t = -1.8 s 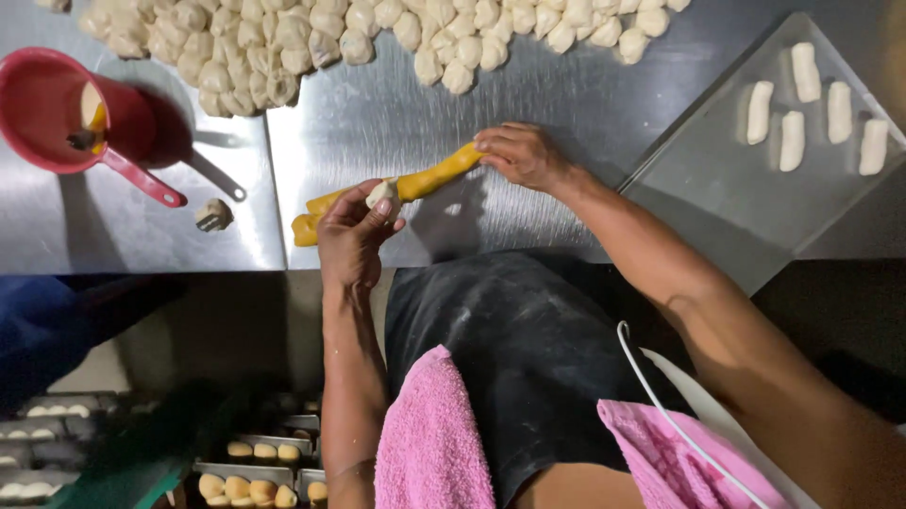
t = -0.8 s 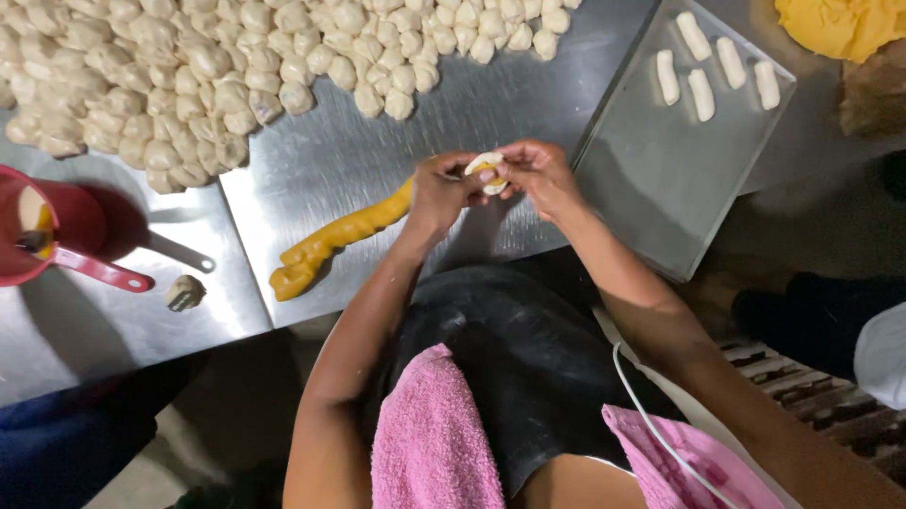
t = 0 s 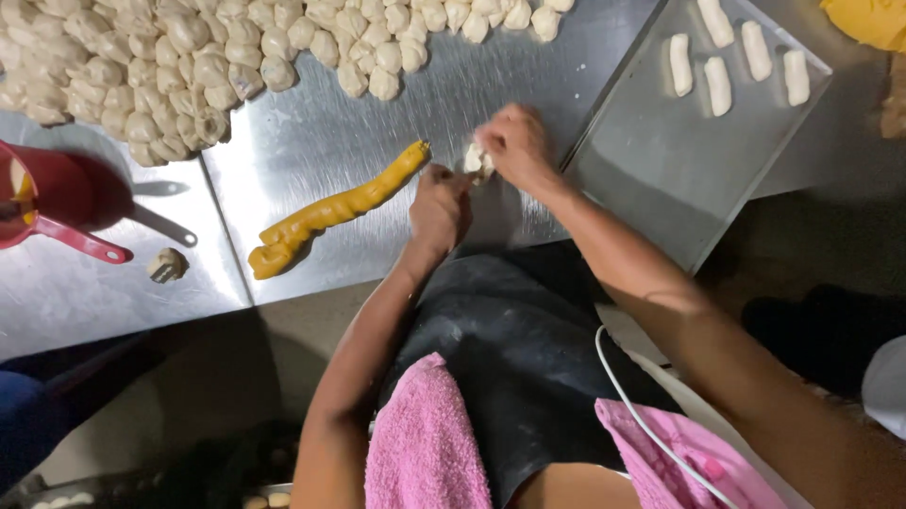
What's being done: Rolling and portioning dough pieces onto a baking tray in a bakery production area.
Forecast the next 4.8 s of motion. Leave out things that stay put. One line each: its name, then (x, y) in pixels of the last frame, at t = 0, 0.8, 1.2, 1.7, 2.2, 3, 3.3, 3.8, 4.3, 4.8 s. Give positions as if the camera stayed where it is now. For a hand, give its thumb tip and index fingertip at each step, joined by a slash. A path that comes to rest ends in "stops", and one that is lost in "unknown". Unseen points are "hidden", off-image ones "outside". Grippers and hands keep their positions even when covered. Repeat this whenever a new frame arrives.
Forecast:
white dough piece: (478, 160) (475, 165) (479, 177) (488, 180) (492, 178) (488, 190) (503, 151) (504, 188) (690, 165) (756, 143)
left hand: (462, 193)/(472, 179) (478, 175)/(474, 157) (473, 183)/(470, 167) (481, 191)/(474, 166) (482, 186)/(474, 164) (470, 199)/(456, 174) (417, 213)/(403, 205) (420, 213)/(406, 209) (468, 204)/(454, 198) (461, 208)/(448, 202)
right hand: (478, 142)/(480, 139) (488, 170)/(484, 161) (488, 176)/(485, 160) (496, 183)/(488, 166) (496, 183)/(490, 166) (504, 214)/(492, 180) (473, 148)/(505, 88) (508, 197)/(510, 174) (712, 176)/(696, 155) (754, 155)/(776, 137)

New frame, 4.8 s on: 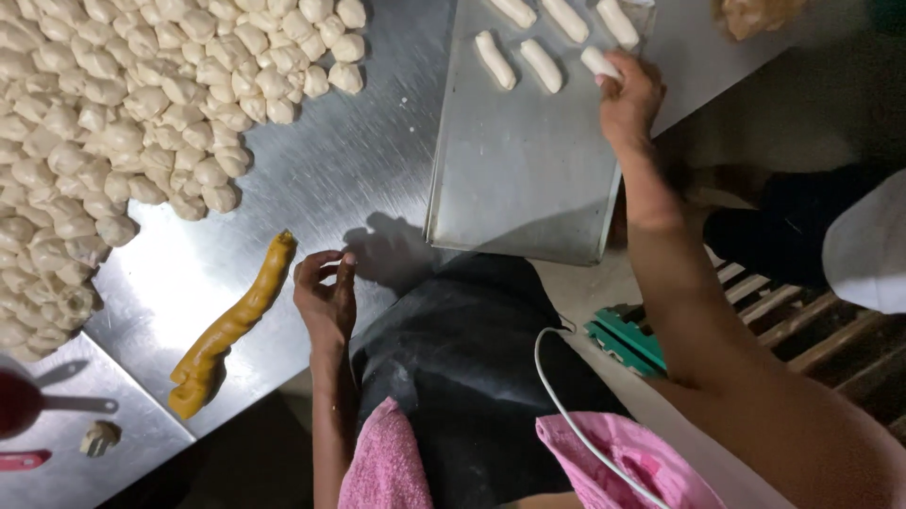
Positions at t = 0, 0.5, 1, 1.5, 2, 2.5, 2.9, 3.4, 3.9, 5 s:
yellow filling rope: (236, 321) (220, 337) (159, 365) (84, 376) (125, 364) (64, 372) (76, 368) (51, 371) stops
white dough piece: (602, 65) (528, 66) stops
white dough piece: hidden (174, 204) (174, 204) (174, 204) (188, 255) (171, 335) (170, 340) (256, 226) (338, 202) (342, 211)
small yellow filling piece: hidden hidden hidden hidden hidden hidden hidden (271, 225) (333, 205) hidden
left hand: (350, 258)/(338, 258) (259, 329)/(223, 315) (255, 317)/(238, 294) (229, 277)/(175, 258) (210, 253)/(193, 262) (159, 344)/(139, 335) (155, 355)/(145, 343) (255, 249)/(242, 225) (321, 209)/(313, 208) (318, 237)/(309, 221)
right hand: (604, 77)/(613, 53) (339, 232)/(309, 222) (285, 306)/(257, 275) (224, 281)/(198, 217) (265, 248)/(249, 231) (244, 245)/(226, 234) (257, 225)/(246, 222) (283, 228)/(273, 214) (352, 201)/(339, 188) (283, 200)/(264, 146)

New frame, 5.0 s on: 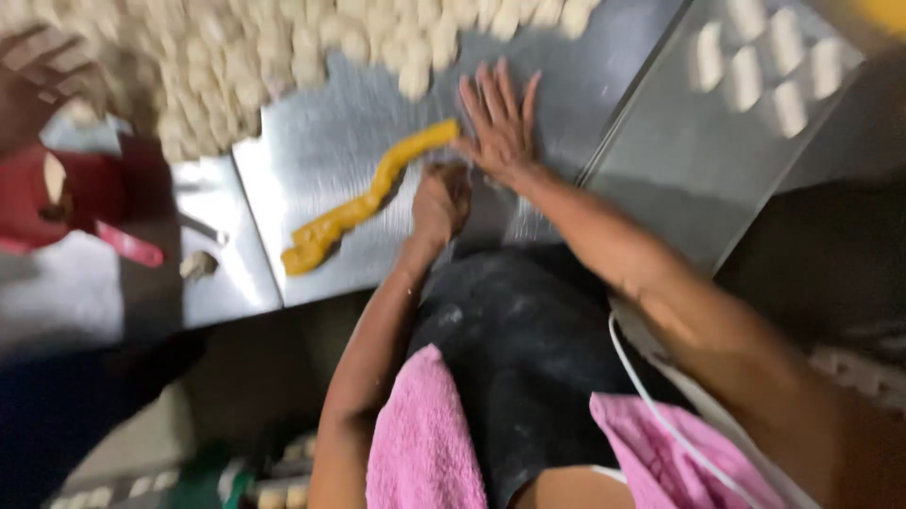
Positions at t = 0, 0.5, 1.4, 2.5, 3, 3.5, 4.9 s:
white dough piece: (491, 175) (485, 167) (473, 172) (472, 179) (503, 179) (536, 178) (771, 159)
white dough piece: (413, 82) (413, 82) (413, 82) (413, 82) (413, 82) (413, 82) (401, 101)
left hand: (465, 189)/(466, 172) (483, 168)/(471, 161) (474, 182)/(465, 162) (458, 199)/(445, 182) (381, 239)/(365, 237) (412, 214)/(398, 211) (404, 121)/(395, 114)
right hand: (454, 142)/(468, 87) (492, 165)/(490, 159) (486, 176)/(478, 161) (497, 207)/(488, 176) (461, 97)/(500, 40) (551, 175)/(553, 157) (519, 166)/(525, 146)

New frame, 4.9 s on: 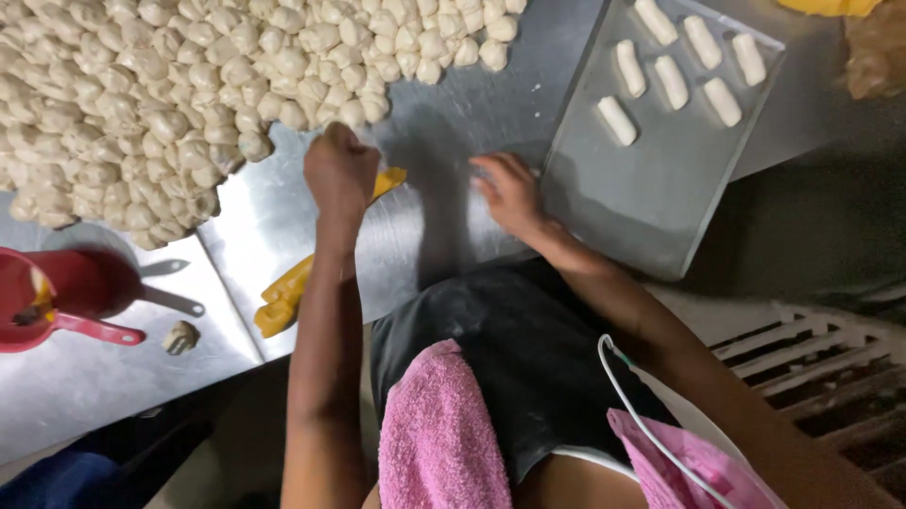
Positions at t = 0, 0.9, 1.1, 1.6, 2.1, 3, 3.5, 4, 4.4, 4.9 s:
yellow filling rope: (302, 276) (392, 243) (297, 254) stops
white dough piece: (340, 131) (355, 240) (389, 233) (458, 189) (446, 200) (421, 188) (431, 198) (425, 183) (429, 179) (434, 180)
small yellow filling piece: hidden hidden (489, 167) (486, 192) (453, 197) (431, 191) (457, 204) hidden hidden hidden
left hand: (364, 151)/(354, 145) (363, 234)/(354, 218) (391, 223)/(387, 212) (458, 193)/(457, 175) (442, 197)/(443, 193) (419, 227)/(426, 205) (434, 197)/(430, 188) (442, 191)/(421, 167) stops
right hand: (478, 178)/(480, 158) (442, 184)/(437, 178) (484, 175)/(478, 165) (493, 205)/(483, 176) (453, 192)/(448, 183) (421, 165)/(423, 155) (435, 166)/(428, 138) (456, 182)/(448, 165) (455, 186)/(443, 171) (458, 190)/(444, 172)

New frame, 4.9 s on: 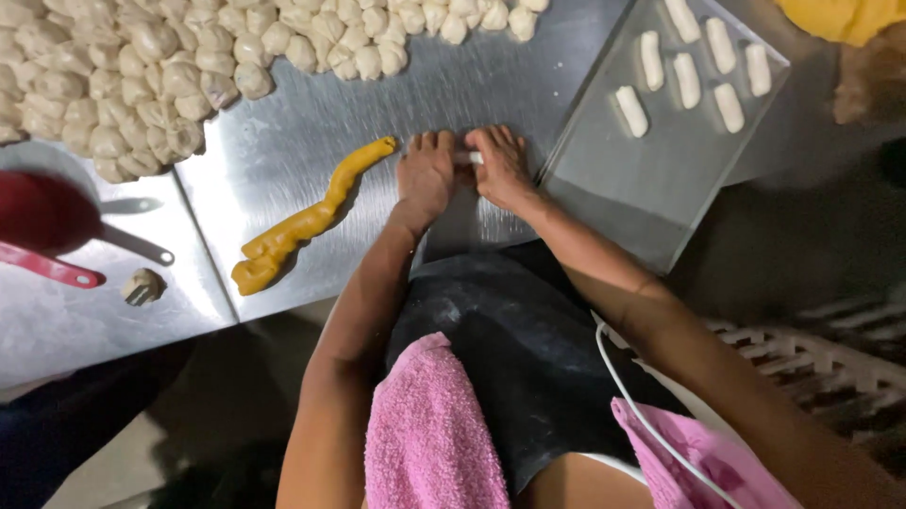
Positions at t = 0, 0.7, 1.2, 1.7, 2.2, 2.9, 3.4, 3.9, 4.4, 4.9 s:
yellow filling rope: (316, 219) (316, 219) (316, 219) (316, 219) (316, 219) (316, 219) (316, 219) (391, 185) (312, 216) (376, 174)
white dough piece: (631, 110) (631, 110) (631, 110) (631, 110) (631, 110) (668, 151) (660, 112) stops
white dough piece: (469, 158) (474, 164) (495, 164) (486, 159) (584, 171) (628, 167) (633, 172) (691, 128) stops
left hand: (466, 170)/(451, 149) (477, 179)/(466, 154) (425, 215)/(409, 206) (421, 214)/(406, 208) (532, 187)/(527, 177) (631, 150)/(643, 144) (627, 123)/(636, 107) (424, 202)/(415, 176) (300, 237)/(285, 210) (231, 87)/(207, 51)
right hand: (483, 171)/(471, 151) (490, 173)/(477, 154) (481, 169)/(510, 112) (499, 173)/(505, 140) (647, 168)/(620, 153) (675, 167)/(689, 156) (676, 177)/(704, 161) (525, 136)/(527, 107) (376, 196)/(361, 175) (471, 163)/(464, 136)

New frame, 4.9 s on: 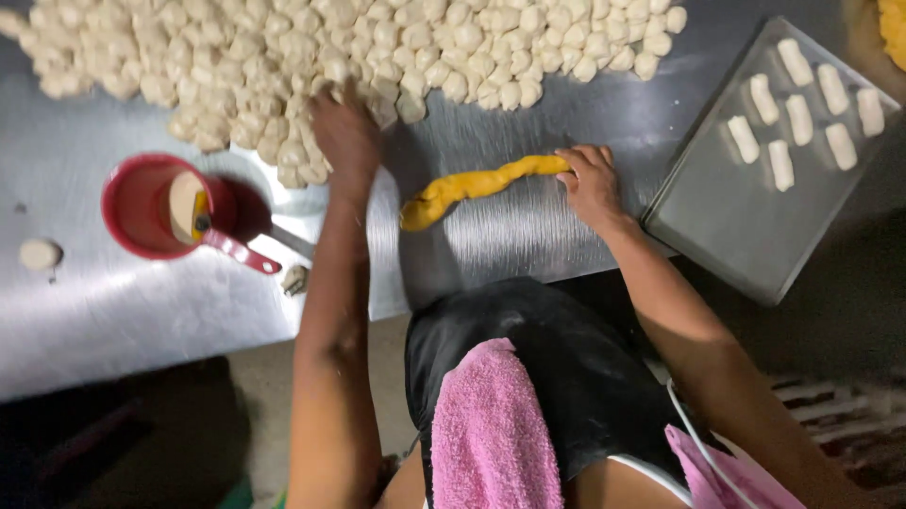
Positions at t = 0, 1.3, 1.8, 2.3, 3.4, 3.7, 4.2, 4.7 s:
yellow filling rope: (478, 182) (506, 161) stops
white dough piece: hidden (502, 180) (623, 176) (604, 164) (622, 172) (625, 161) (628, 172) (631, 185)
small yellow filling piece: hidden (586, 155) (626, 173) (602, 163) hidden hidden hidden hidden
left hand: (365, 107)/(353, 78) (506, 179)/(501, 170) (633, 172)/(632, 166) (600, 166)/(589, 163) (619, 168)/(619, 162) (627, 179)/(617, 149) (634, 183)/(618, 157) (627, 188)/(616, 166)
right hand: (562, 176)/(559, 150) (593, 167)/(588, 144) (630, 180)/(631, 166) (613, 167)/(612, 162) (630, 171)/(627, 160) (638, 173)/(632, 155) (639, 181)/(634, 161) (638, 185)/(632, 170)

